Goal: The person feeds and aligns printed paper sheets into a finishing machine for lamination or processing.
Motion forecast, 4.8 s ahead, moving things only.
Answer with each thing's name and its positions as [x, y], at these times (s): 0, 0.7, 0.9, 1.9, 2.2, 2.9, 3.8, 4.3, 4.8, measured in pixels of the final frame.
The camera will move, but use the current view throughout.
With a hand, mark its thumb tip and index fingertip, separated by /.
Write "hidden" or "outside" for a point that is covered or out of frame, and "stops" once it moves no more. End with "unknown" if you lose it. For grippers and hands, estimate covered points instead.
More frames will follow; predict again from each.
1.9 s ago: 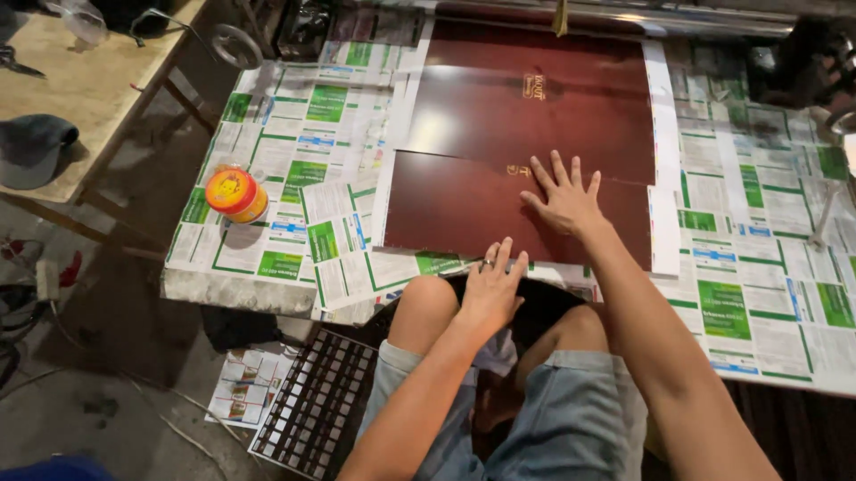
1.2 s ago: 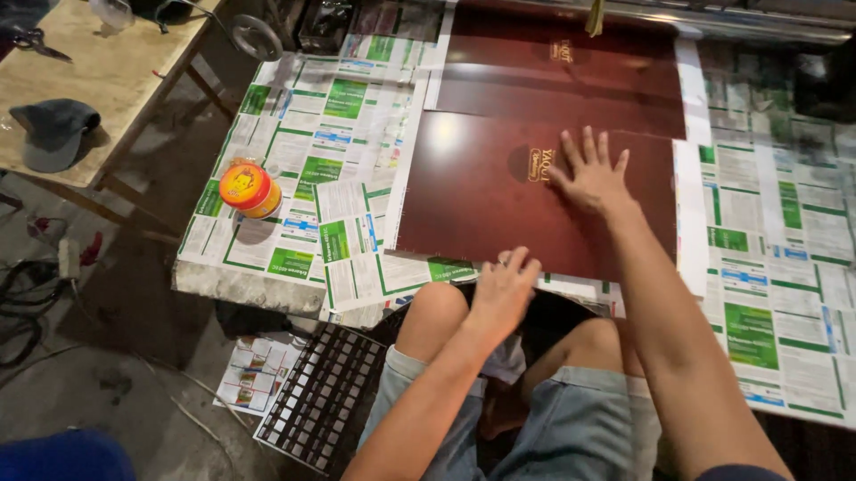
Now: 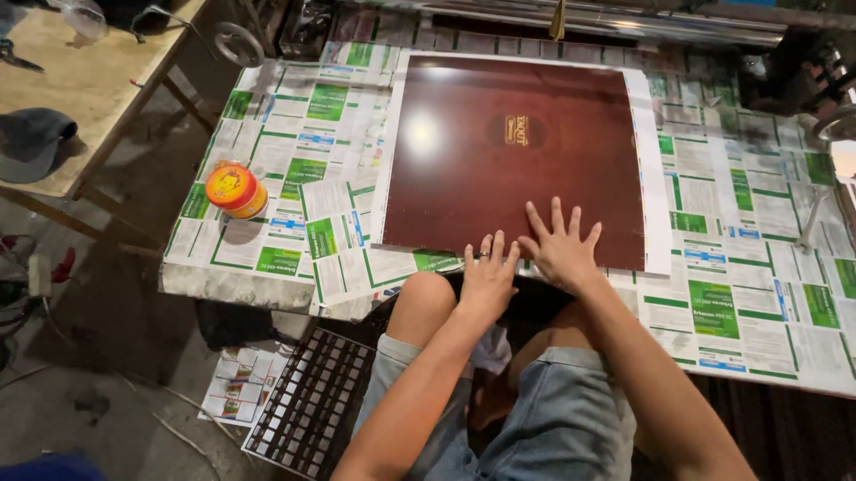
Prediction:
maroon printed sheet with gold logo: [516, 134] [514, 85] [514, 78] [528, 54] [528, 54] hidden hidden hidden hidden
maroon printed sheet with gold logo: [455, 235] [455, 235] [455, 235] [455, 235] [516, 169] [518, 123] [523, 52] stops
maroon printed sheet with gold logo: hidden hidden hidden hidden hidden [517, 172] [517, 172] [517, 172] [519, 151]
left hand: [513, 290]/[515, 242] [516, 288]/[512, 242] [515, 289]/[512, 242] [502, 266]/[506, 235] [513, 262]/[515, 236] [519, 294]/[520, 255] [515, 286]/[516, 251] [497, 254]/[501, 240] [501, 272]/[515, 257]
right hand: [519, 243]/[530, 205] [519, 188]/[538, 151] [517, 179]/[537, 143] [535, 284]/[530, 222] [548, 257]/[535, 228] [520, 233]/[526, 198] [522, 165]/[541, 131] [519, 273]/[531, 215] [543, 245]/[535, 211]

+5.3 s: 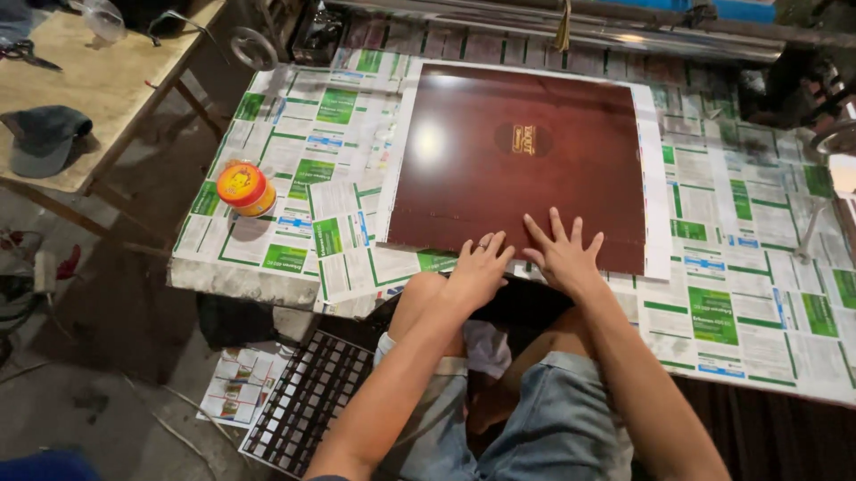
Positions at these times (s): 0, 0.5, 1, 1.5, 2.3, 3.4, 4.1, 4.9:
maroon printed sheet with gold logo: [523, 142] [523, 96] [524, 71] [524, 71] hidden hidden hidden hidden
maroon printed sheet with gold logo: [461, 231] [461, 231] [461, 231] [461, 231] [509, 168] [515, 142] [521, 94] [533, 77]
left hand: [499, 282]/[509, 246] [502, 276]/[508, 249] [497, 261]/[506, 235] [498, 256]/[505, 236] [506, 269]/[516, 258] [508, 300]/[522, 248] [509, 288]/[524, 241] [513, 267]/[516, 233]
right hand: [525, 252]/[527, 218] [525, 193]/[533, 161] [523, 165]/[534, 136] [517, 246]/[527, 204] [532, 265]/[524, 227] [531, 238]/[525, 207] [520, 188]/[528, 156] [527, 236]/[530, 202]

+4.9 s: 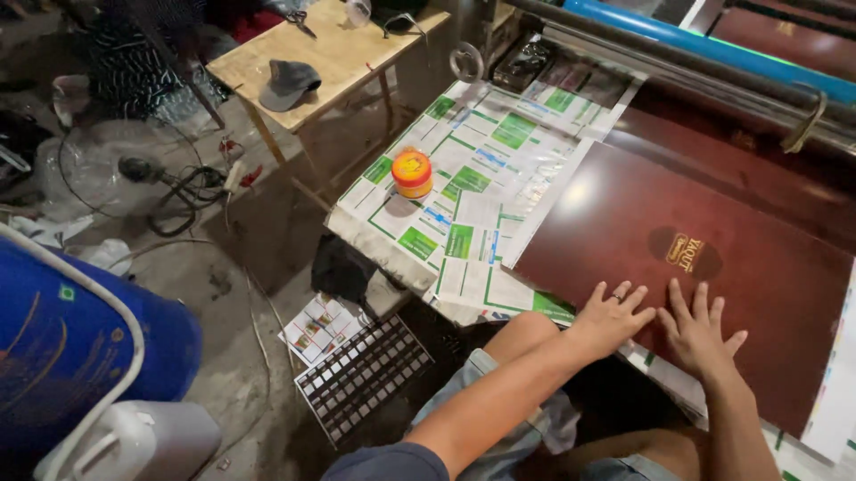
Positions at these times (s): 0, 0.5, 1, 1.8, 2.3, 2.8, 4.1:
maroon printed sheet with gold logo: [683, 253] [696, 252] [706, 220] [720, 179] [736, 155] [736, 155] hidden
maroon printed sheet with gold logo: hidden hidden [688, 253] [688, 253] [688, 253] [688, 253] [699, 222]
left hand: [629, 337]/[648, 305] [644, 329]/[656, 312] [625, 320]/[644, 314] [617, 331]/[626, 315] [619, 322]/[634, 306] [625, 339]/[640, 310] [625, 337]/[637, 327]
right hand: [656, 313]/[674, 281] [648, 337]/[663, 300] [655, 307]/[662, 279] [658, 255]/[682, 232] [668, 232]/[699, 210] [651, 292]/[677, 265] [644, 321]/[662, 293]

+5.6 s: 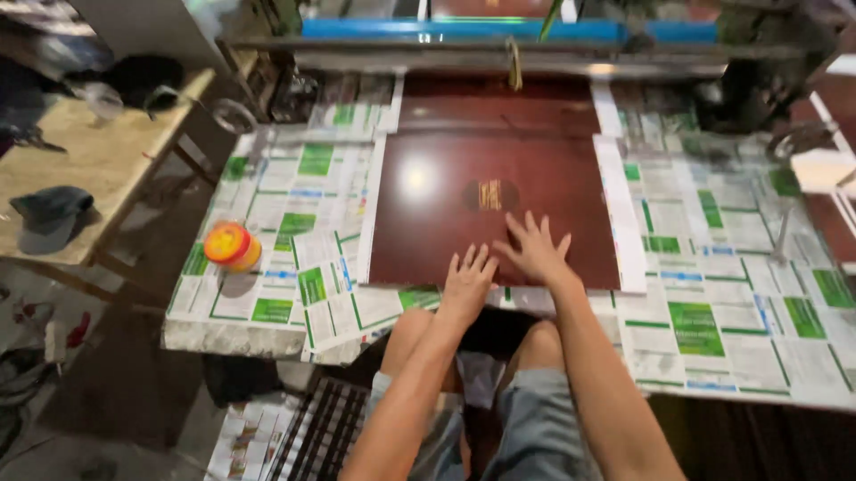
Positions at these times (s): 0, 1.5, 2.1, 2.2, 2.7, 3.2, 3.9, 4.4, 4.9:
maroon printed sheet with gold logo: [490, 196] [489, 139] [467, 97] [467, 97] [467, 97] [467, 97] hidden hidden hidden
maroon printed sheet with gold logo: hidden [464, 204] [464, 204] [464, 204] [464, 204] [488, 174] [486, 149] [488, 107] [488, 107]
left hand: [495, 282]/[492, 254] [495, 285]/[497, 270] [494, 288]/[488, 259] [499, 289]/[494, 255] [511, 286]/[504, 254] [507, 293]/[513, 279] [495, 289]/[493, 267] [498, 292]/[490, 254] [504, 294]/[499, 264]
right hand: [496, 245]/[510, 212] [498, 228]/[509, 196] [492, 191]/[508, 161] [493, 190]/[511, 160] [512, 276]/[518, 233] [536, 254]/[522, 220] [496, 238]/[500, 204] [491, 200]/[497, 168] [490, 226]/[500, 195]

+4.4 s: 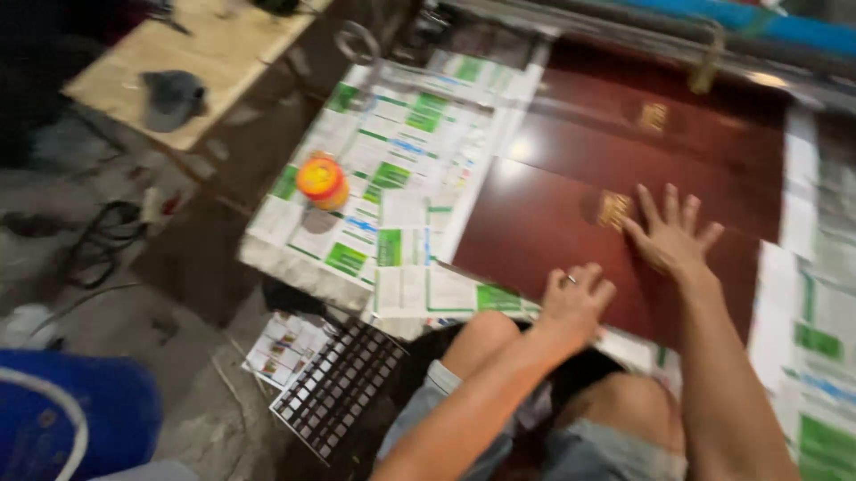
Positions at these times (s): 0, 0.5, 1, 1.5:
maroon printed sheet with gold logo: [611, 227] [611, 227] [643, 241] [645, 185]
left hand: [600, 333]/[607, 289] [606, 337]/[614, 303] [610, 325]/[621, 305] [610, 327]/[612, 303]
right hand: [624, 223]/[644, 187] [613, 253]/[636, 220] [631, 355]/[628, 298] [635, 292]/[638, 254]

